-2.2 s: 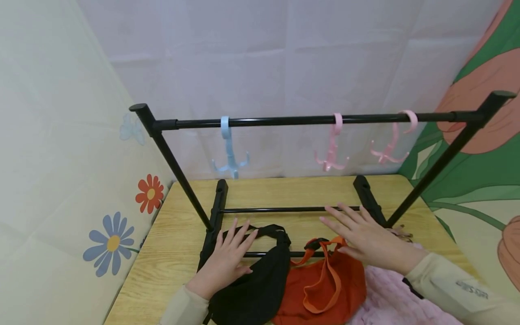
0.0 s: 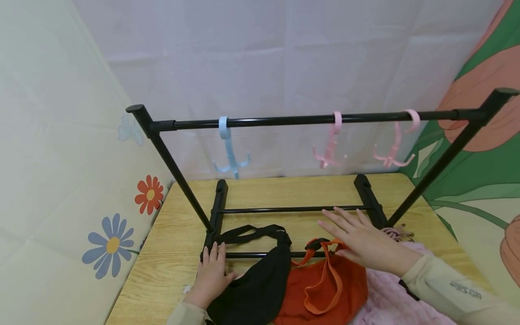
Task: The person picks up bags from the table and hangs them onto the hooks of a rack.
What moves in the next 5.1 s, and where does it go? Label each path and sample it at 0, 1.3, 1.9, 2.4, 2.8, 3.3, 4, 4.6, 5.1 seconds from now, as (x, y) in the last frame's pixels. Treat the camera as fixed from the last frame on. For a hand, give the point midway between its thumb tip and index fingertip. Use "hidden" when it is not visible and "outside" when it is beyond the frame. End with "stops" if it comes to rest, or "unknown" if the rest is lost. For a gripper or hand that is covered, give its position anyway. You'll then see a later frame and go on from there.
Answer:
black crescent bag: (256, 296) hidden (253, 299) (253, 296) (252, 291) (253, 285) (253, 273) (261, 261) (265, 259)
right hand: (330, 240) (328, 243) (324, 244) (320, 244) (318, 242) (315, 239) (310, 237) (305, 239) (307, 235)

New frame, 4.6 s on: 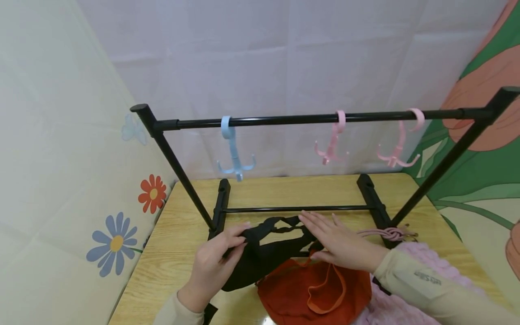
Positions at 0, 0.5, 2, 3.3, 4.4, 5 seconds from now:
black crescent bag: (264, 260) (268, 258) (279, 256) (281, 248) (288, 244) (295, 238)
left hand: (247, 245) (246, 245) (241, 224) (238, 212) (237, 201) (245, 203)
right hand: (307, 238) (309, 234) (337, 222) (355, 205) (361, 196) (373, 173)

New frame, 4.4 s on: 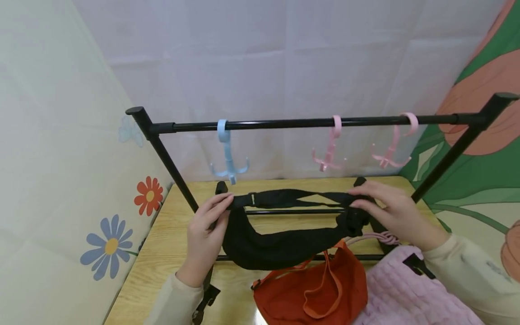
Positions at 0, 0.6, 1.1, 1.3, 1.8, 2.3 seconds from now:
black crescent bag: (283, 248) (290, 243) (297, 237) (297, 238) (298, 238) (301, 227)
left hand: (233, 204) (241, 207) (246, 205) (247, 205) (249, 203) (255, 204)
right hand: (356, 201) (368, 177) (372, 162) (373, 159) (368, 155) (364, 150)

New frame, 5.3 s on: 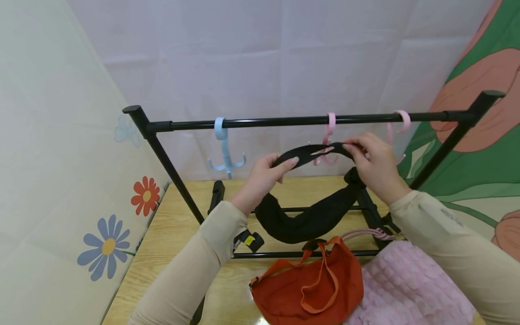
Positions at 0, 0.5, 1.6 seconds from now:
black crescent bag: (306, 225) (306, 210) (304, 218)

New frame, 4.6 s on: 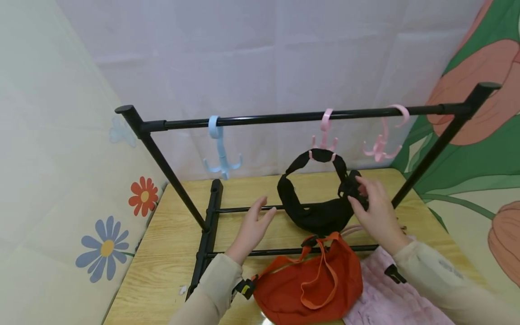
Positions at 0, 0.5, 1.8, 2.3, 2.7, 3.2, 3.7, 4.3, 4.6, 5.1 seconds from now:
left hand: (273, 202) (270, 207) (269, 221) (268, 224) (268, 226) (269, 233) (272, 236) (270, 239) stops
right hand: (357, 189) (352, 204) (343, 215) (338, 219) (334, 222) (330, 226) (328, 230) (320, 240) (320, 245) (322, 247)

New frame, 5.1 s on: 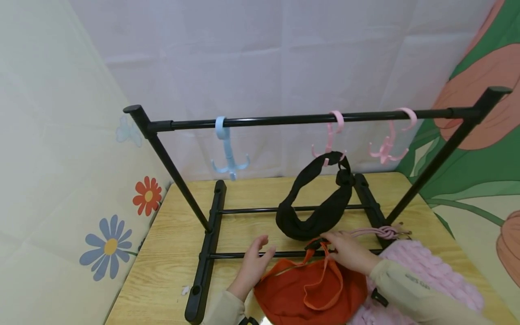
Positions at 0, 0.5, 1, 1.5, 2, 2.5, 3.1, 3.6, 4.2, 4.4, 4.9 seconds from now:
orange waist bag: (311, 288) (311, 287) (306, 283) (304, 281) (303, 279) (297, 271) (290, 269) (281, 268) (278, 268) (274, 267) (273, 265)
left hand: (274, 243) (276, 245) (281, 254) (276, 264) (271, 268) (259, 253) (256, 235) (262, 223) (270, 218) (272, 215) (273, 211)
right hand: (326, 251) (326, 248) (318, 240) (313, 237) (315, 235) (319, 234) (318, 239) (310, 244) (307, 240) (301, 238) (291, 223)

